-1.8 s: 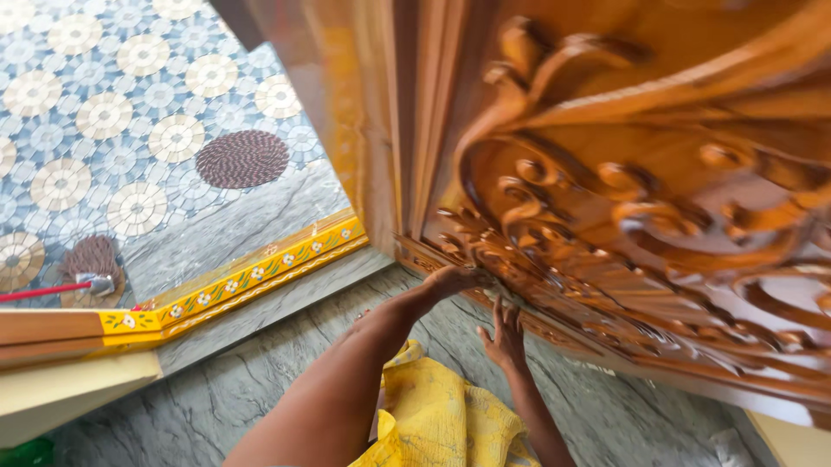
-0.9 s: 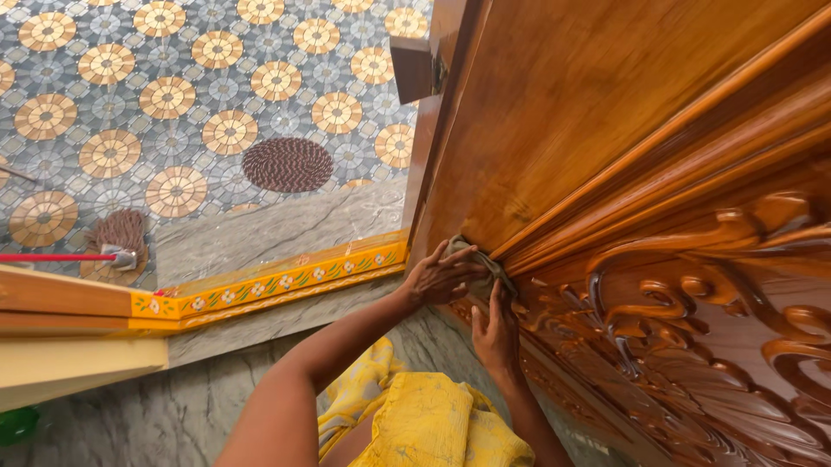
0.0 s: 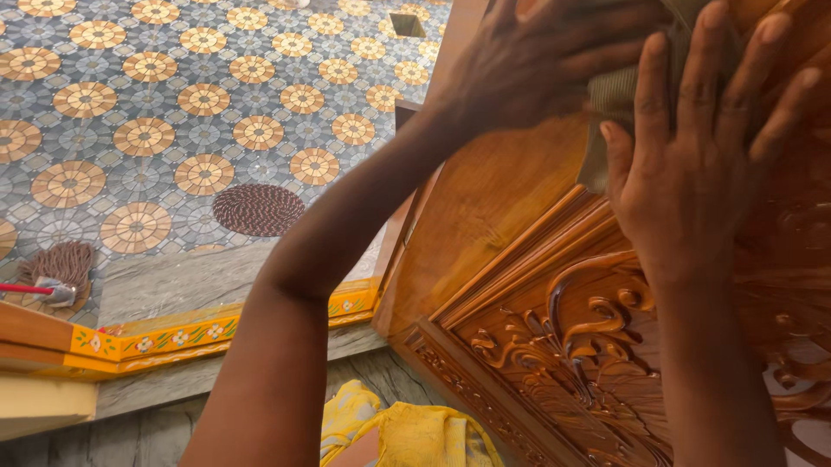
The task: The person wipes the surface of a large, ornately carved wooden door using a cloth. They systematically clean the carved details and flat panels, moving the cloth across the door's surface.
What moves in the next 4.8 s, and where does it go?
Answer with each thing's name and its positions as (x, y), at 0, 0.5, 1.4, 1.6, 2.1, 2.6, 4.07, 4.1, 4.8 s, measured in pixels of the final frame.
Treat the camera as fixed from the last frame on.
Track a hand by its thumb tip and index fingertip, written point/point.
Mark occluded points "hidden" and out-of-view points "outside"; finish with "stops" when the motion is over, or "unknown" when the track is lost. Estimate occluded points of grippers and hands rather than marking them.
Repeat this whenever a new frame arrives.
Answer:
olive green cloth: (649, 84) (469, 222) (458, 287) (532, 249) (623, 184) (475, 319) (626, 390) (620, 389) (728, 374)
left hand: (589, 133)/(651, 54) (468, 257)/(475, 225) (468, 333)/(461, 291) (524, 294)/(523, 245) (607, 264)/(648, 197) (488, 358)/(495, 331) (560, 378)/(599, 377) (557, 381)/(594, 380) (653, 314)/(699, 307)
right hand: (600, 121)/(660, 39) (467, 271)/(473, 231) (495, 321)/(480, 293) (564, 296)/(556, 255) (622, 254)/(662, 206) (520, 360)/(510, 334) (607, 394)/(604, 385) (601, 396)/(601, 387) (671, 354)/(717, 355)

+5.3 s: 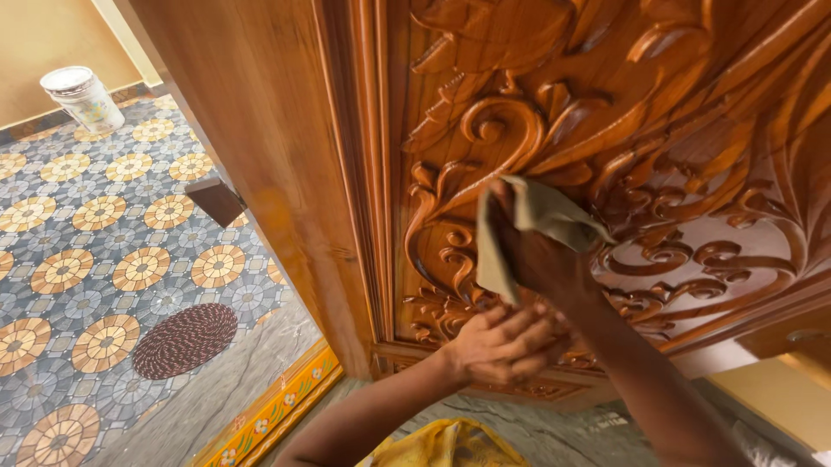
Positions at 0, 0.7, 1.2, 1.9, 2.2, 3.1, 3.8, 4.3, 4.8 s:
olive green cloth: (535, 227) (530, 165) (721, 204) (695, 289) (699, 311) (577, 355) (440, 330) (383, 298) (376, 185)
left hand: (539, 344)/(560, 330) (528, 226)/(504, 157) (684, 255)/(733, 195) (659, 316)/(710, 296) (688, 323)/(746, 319) (571, 355)/(608, 368) (424, 330)/(453, 324) (359, 309)/(380, 293) (359, 214)/(367, 178)
right hand: (489, 229)/(497, 185) (527, 183)/(548, 133) (718, 215)/(778, 181) (705, 298)/(755, 282) (691, 317)/(748, 316) (595, 348)/(616, 355) (438, 324)/(454, 318) (356, 315)/(389, 296) (356, 228)/(369, 201)

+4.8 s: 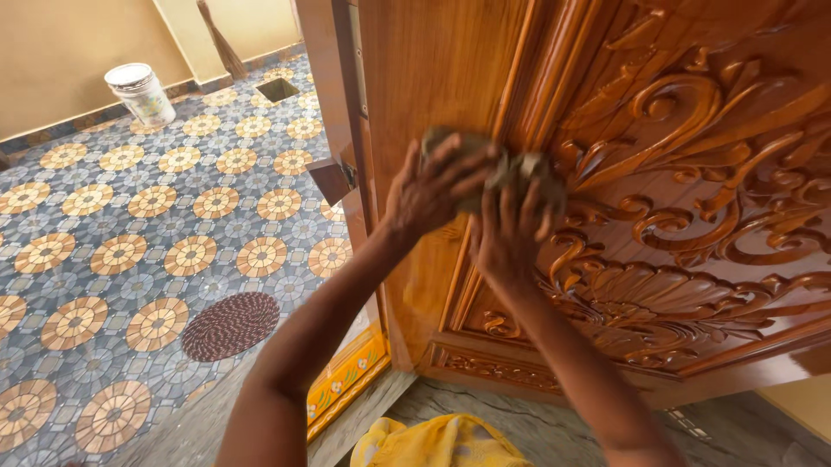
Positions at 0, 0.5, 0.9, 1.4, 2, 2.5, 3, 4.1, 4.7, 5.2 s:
olive green cloth: (500, 175) (474, 69) (462, 210) (439, 319) (490, 216) (577, 136) (526, 268) (580, 292) (674, 312) (687, 271)
left hand: (471, 202)/(496, 167) (471, 92)/(457, 12) (454, 231)/(448, 195) (449, 347)/(430, 316) (526, 250)/(488, 206) (584, 181)/(569, 122) (530, 294)/(527, 264) (567, 327)/(579, 288) (658, 340)/(684, 317) (661, 305)/(712, 281)
right hand: (473, 215)/(490, 189) (486, 112)/(481, 42) (466, 244)/(464, 213) (460, 337)/(448, 322) (532, 244)/(509, 220) (597, 182)/(592, 132) (546, 295)/(536, 275) (576, 327)/(592, 295) (685, 325)/(710, 313) (659, 298)/(703, 277)

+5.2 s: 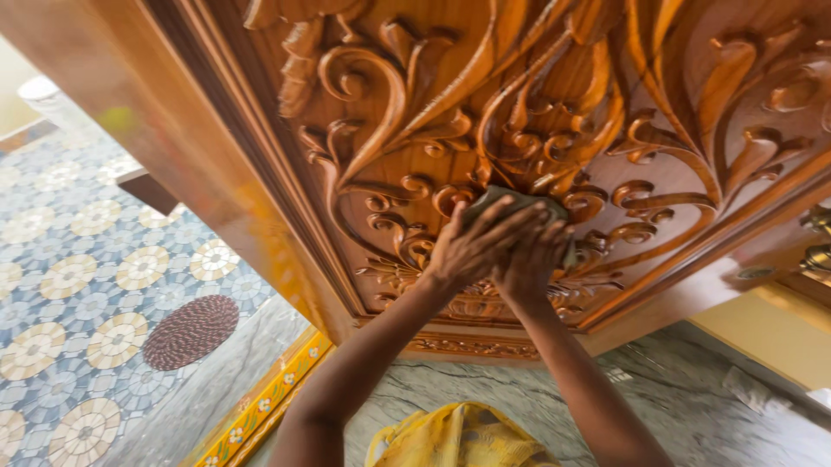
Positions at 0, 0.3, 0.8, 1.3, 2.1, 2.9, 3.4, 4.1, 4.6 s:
olive green cloth: (519, 215) (385, 187) (443, 139) (712, 133) (264, 90) (628, 62) (816, 106) (736, 240) outside
left hand: (505, 254)/(535, 223) (358, 214)/(370, 173) (464, 197)/(420, 128) (683, 159)/(764, 114) (291, 150)/(246, 50) (616, 134)/(640, 23) (762, 180)/outside (675, 288)/(711, 256) (743, 269)/(760, 244)
right hand: (498, 247)/(536, 219) (372, 222)/(381, 182) (460, 172)/(445, 124) (752, 164)/(782, 113) (301, 132)/(278, 67) (666, 91)/(650, 60) (803, 151)/outside (816, 258)/(829, 212) outside

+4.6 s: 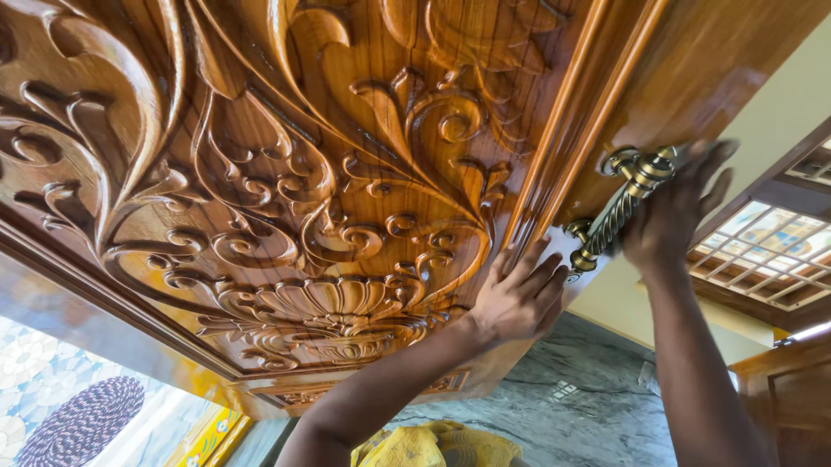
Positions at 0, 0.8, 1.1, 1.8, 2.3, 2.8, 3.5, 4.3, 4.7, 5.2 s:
olive green cloth: (636, 208) (663, 172) (551, 277) (454, 315) (505, 340) (500, 368) (522, 314) (575, 217) (540, 297) (492, 308)
left hand: (555, 291)/(561, 269) (581, 257)/(605, 210) (533, 297)/(524, 267) (440, 277)/(444, 277) (449, 294)/(468, 285) (482, 339)/(487, 326) (424, 278)/(423, 270) (494, 288)/(496, 258) (493, 315)/(492, 306) (468, 313)/(464, 312)
right hand: (641, 188)/(676, 144) (613, 189)/(652, 149) (524, 277)/(570, 263) (523, 309)/(528, 286) (524, 355)/(517, 341) (530, 376)/(513, 377) (615, 310)/(637, 307) (528, 230)/(574, 194) (538, 296)/(578, 277) (503, 321)/(538, 300)

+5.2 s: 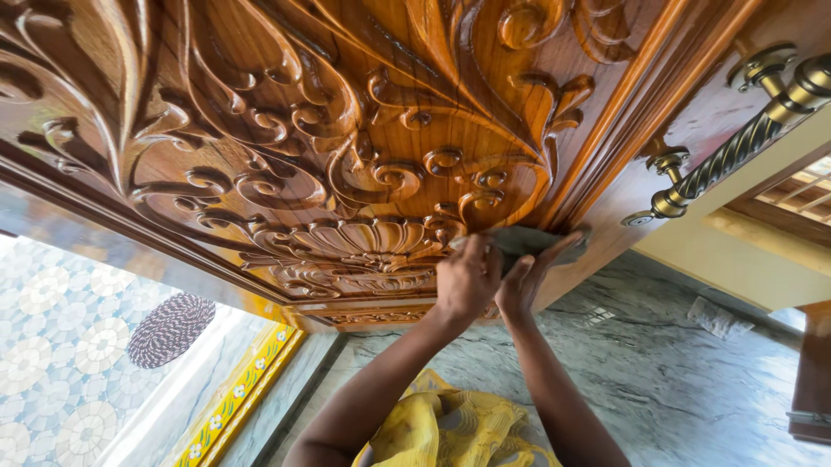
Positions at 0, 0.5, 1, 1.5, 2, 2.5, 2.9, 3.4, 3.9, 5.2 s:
olive green cloth: (522, 243) (581, 49) (523, 215) (498, 222) (576, 156) (524, 262) (577, 214) (550, 256) (525, 178) (452, 236)
left hand: (492, 247)/(489, 247) (517, 114)/(532, 51) (504, 255)/(521, 224) (481, 257)/(477, 221) (521, 232)/(548, 202) (488, 288)/(515, 267) (544, 255)/(574, 232) (516, 277)/(544, 263) (484, 237)/(493, 206) (452, 269)/(447, 244)
right hand: (533, 257)/(578, 234) (574, 89)/(637, 4) (517, 225)/(543, 202) (502, 225)/(531, 201) (546, 170)/(580, 128) (522, 267)/(547, 249) (579, 218)/(632, 213) (542, 256)/(592, 247) (501, 201)/(553, 163) (460, 249)/(464, 227)

